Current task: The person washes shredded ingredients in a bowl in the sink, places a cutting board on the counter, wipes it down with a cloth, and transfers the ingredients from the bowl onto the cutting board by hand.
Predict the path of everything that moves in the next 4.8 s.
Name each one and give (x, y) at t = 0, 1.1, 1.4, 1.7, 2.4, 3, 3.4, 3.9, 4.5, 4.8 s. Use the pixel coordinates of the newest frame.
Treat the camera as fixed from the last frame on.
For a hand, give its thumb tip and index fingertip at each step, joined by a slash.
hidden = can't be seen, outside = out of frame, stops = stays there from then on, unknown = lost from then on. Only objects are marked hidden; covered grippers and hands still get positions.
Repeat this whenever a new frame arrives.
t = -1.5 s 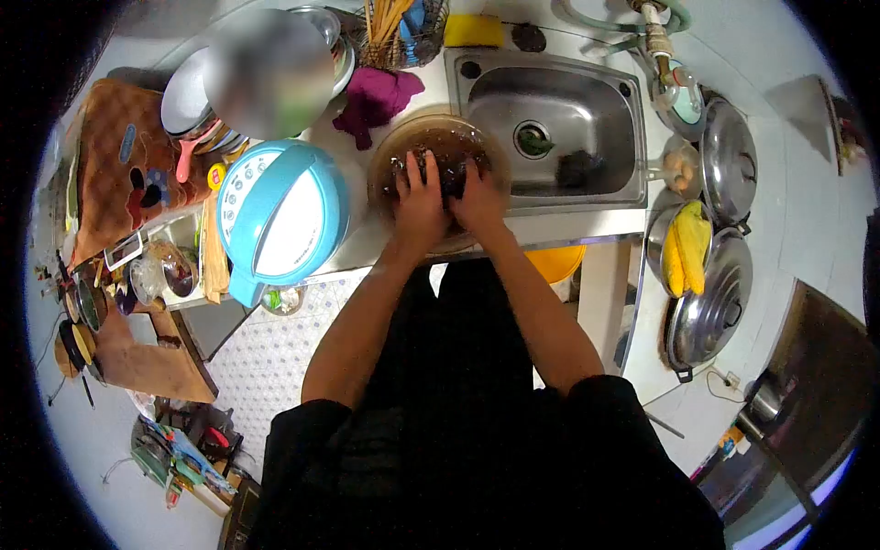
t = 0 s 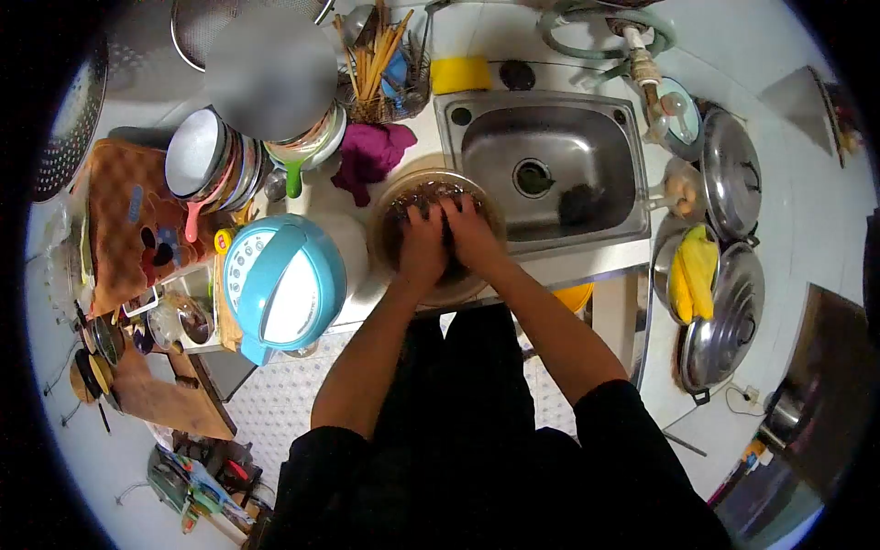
translucent beige bowl: (436, 235) (436, 235) (436, 235) (436, 235) (436, 235) (435, 238) (438, 232) (478, 233) (535, 195) (544, 174)
brown shredded ingredients: (435, 231) (438, 227) (436, 229) (437, 230) (441, 231) (422, 236) (432, 232) (465, 230) (529, 190) (524, 174)
left hand: (444, 236)/(432, 197) (434, 242)/(412, 196) (438, 239)/(430, 195) (435, 242)/(417, 200) (430, 225)/(425, 214) (414, 274)/(408, 272) (409, 282)/(409, 279) (445, 274)/(444, 253) (521, 237)/(489, 214) (548, 215)/(538, 204)
right hand: (456, 230)/(443, 192) (454, 225)/(443, 190) (445, 225)/(433, 197) (462, 220)/(445, 186) (480, 236)/(480, 219) (440, 232)/(432, 198) (473, 250)/(461, 228) (500, 229)/(498, 201) (538, 179)/(540, 156) (537, 161)/(533, 147)

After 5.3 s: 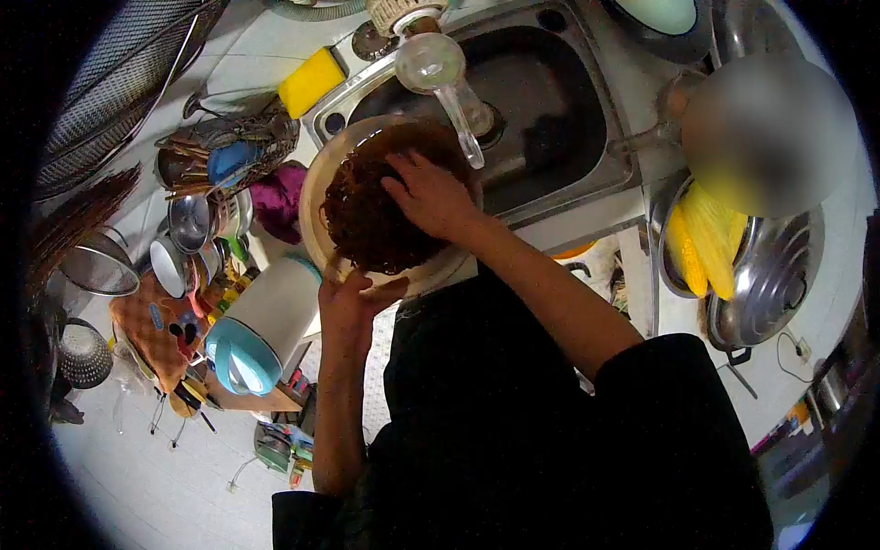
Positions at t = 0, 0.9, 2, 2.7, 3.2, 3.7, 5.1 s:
translucent beige bowl: (390, 206) (383, 195) (372, 183) (367, 179) (358, 173) (352, 170) (472, 173)
brown shredded ingredients: (381, 205) (370, 196) (356, 184) (350, 179) (340, 173) (334, 169) (465, 177)
left hand: (373, 271)/(367, 242) (352, 260)/(350, 239) (344, 250)/(330, 219) (336, 246)/(310, 211) (332, 241)/(303, 202) (325, 243)/(287, 203) (440, 245)/(446, 206)
right hand: (387, 179)/(393, 155) (382, 168)/(388, 138) (375, 146)/(382, 123) (371, 141)/(377, 119) (367, 132)/(367, 111) (361, 128)/(361, 108) (519, 113)/(506, 104)

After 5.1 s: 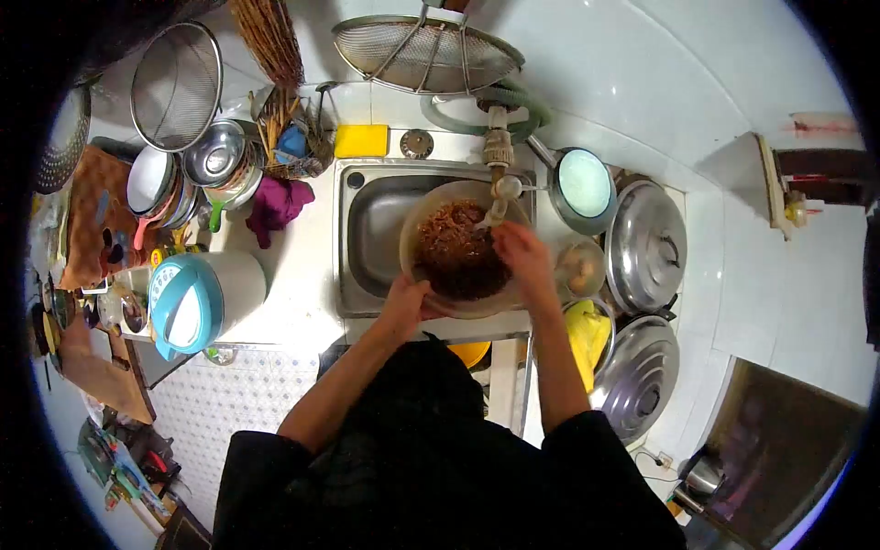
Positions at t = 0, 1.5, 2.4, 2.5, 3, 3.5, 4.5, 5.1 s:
translucent beige bowl: (465, 249) (458, 233) (463, 235) (468, 230) (469, 242) (459, 230) (466, 242) (440, 239)
brown shredded ingredients: (461, 249) (447, 231) (448, 237) (450, 239) (450, 245) (448, 229) (460, 242) (438, 238)
left hand: (431, 281)/(435, 263) (425, 261)/(427, 243) (426, 265)/(429, 242) (432, 260)/(435, 234) (431, 267)/(433, 245) (425, 262)/(426, 238) (430, 273)/(435, 254) (405, 274)/(413, 258)
right hand: (507, 227)/(499, 221) (459, 257)/(443, 224) (454, 251)/(450, 219) (443, 230)/(449, 199) (451, 253)/(445, 216) (483, 215)/(482, 202) (500, 226)/(498, 204) (491, 246)/(502, 216)

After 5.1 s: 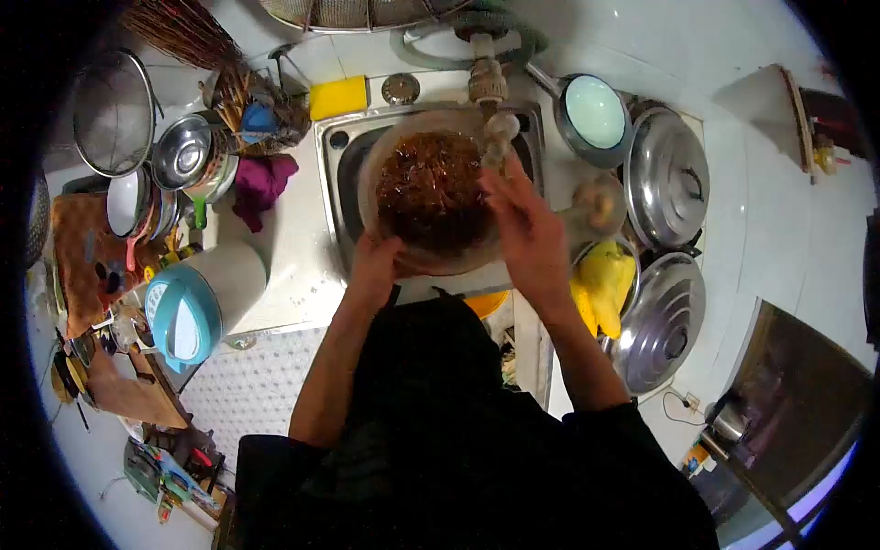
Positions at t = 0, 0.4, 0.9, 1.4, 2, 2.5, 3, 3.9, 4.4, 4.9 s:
translucent beige bowl: (436, 192) (431, 212) (419, 218) (414, 224) (402, 211) (414, 215) (408, 217) (401, 214) (383, 211) (390, 211)
brown shredded ingredients: (433, 191) (417, 213) (400, 210) (405, 225) (386, 215) (399, 218) (393, 222) (391, 219) (386, 210) (388, 210)
left hand: (402, 238)/(409, 217) (391, 256)/(398, 233) (381, 261)/(387, 239) (377, 266)/(381, 242) (368, 253)/(365, 228) (380, 253)/(380, 236) (378, 257)/(383, 240) (371, 256)/(380, 241) (366, 250)/(378, 240) (365, 252)/(378, 241)
right hand: (493, 199)/(502, 161) (423, 215)/(405, 172) (404, 235)/(378, 185) (442, 215)/(426, 188) (385, 193)/(381, 169) (395, 192)/(395, 174) (400, 195)/(396, 175) (399, 174)/(409, 166) (411, 155)/(404, 141) (415, 164)/(420, 159)

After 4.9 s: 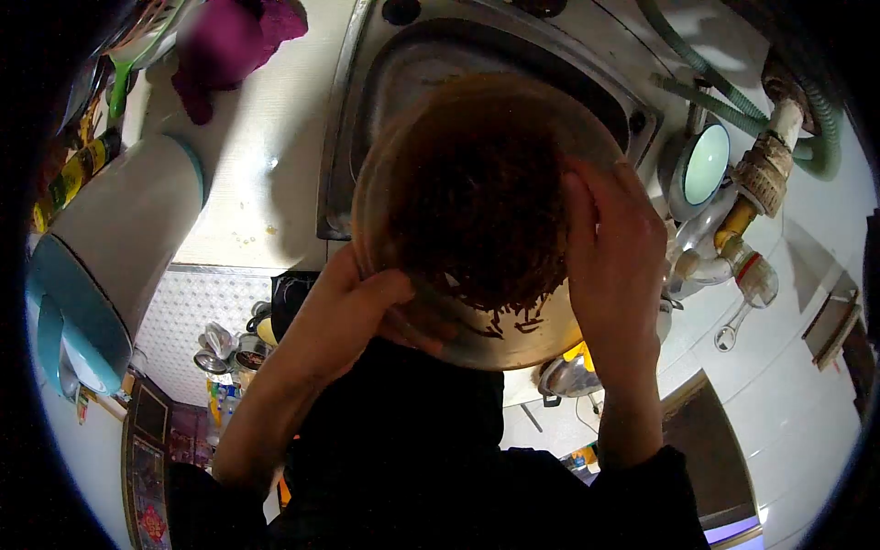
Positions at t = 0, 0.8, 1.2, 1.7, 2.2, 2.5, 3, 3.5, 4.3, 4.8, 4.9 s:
translucent beige bowl: (484, 223) (494, 231) (502, 231) (504, 223) (509, 221) (512, 219) (511, 223) (512, 231) (509, 245) stops
brown shredded ingredients: (481, 219) (479, 227) (473, 221) (497, 217) (504, 221) (508, 214) (508, 219) (516, 229) (521, 241) stops
left hand: (408, 280)/(428, 247) (409, 278)/(425, 245) (419, 281)/(438, 250) (424, 273)/(444, 254) (432, 262)/(450, 250) (431, 255)/(450, 244) (420, 262)/(443, 241) (429, 289)/(444, 259) (409, 289)/(438, 273) stops
right hand: (578, 172)/(581, 159) (566, 182)/(568, 150) (466, 168)/(530, 134) (461, 148)/(511, 139) (462, 154)/(504, 143) (462, 145)/(504, 132) (455, 154)/(499, 135) (454, 164)/(501, 143) (458, 175)/(507, 153) stops

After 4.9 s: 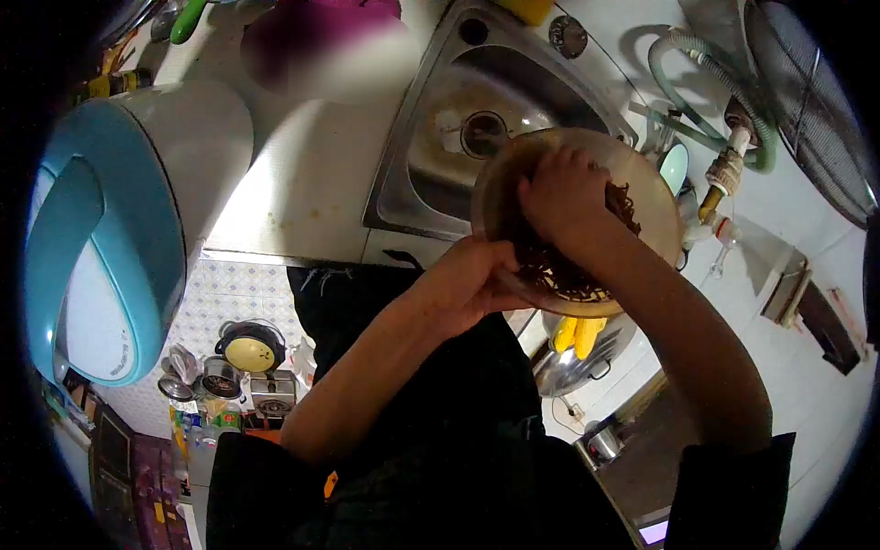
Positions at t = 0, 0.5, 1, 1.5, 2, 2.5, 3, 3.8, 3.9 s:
translucent beige bowl: (576, 223) (577, 218) (577, 217) (577, 218) (570, 224) (556, 243) (576, 427) hidden hidden
brown shredded ingredients: (568, 225) (571, 222) (571, 223) (575, 223) (565, 231) (548, 230) (576, 422) hidden hidden
left hand: (521, 250)/(529, 241) (520, 246)/(531, 239) (514, 244)/(528, 242) (513, 254)/(531, 250) (512, 259)/(527, 249) (462, 328)/(448, 244) outside/(391, 472) (137, 518)/(113, 487) (113, 485)/(97, 461)
right hand: (523, 174)/(556, 156) (521, 172)/(554, 156) (521, 174)/(552, 156) (521, 177)/(551, 158) (521, 180)/(549, 161) (663, 274)/(646, 265) (695, 453)/(694, 438) unknown

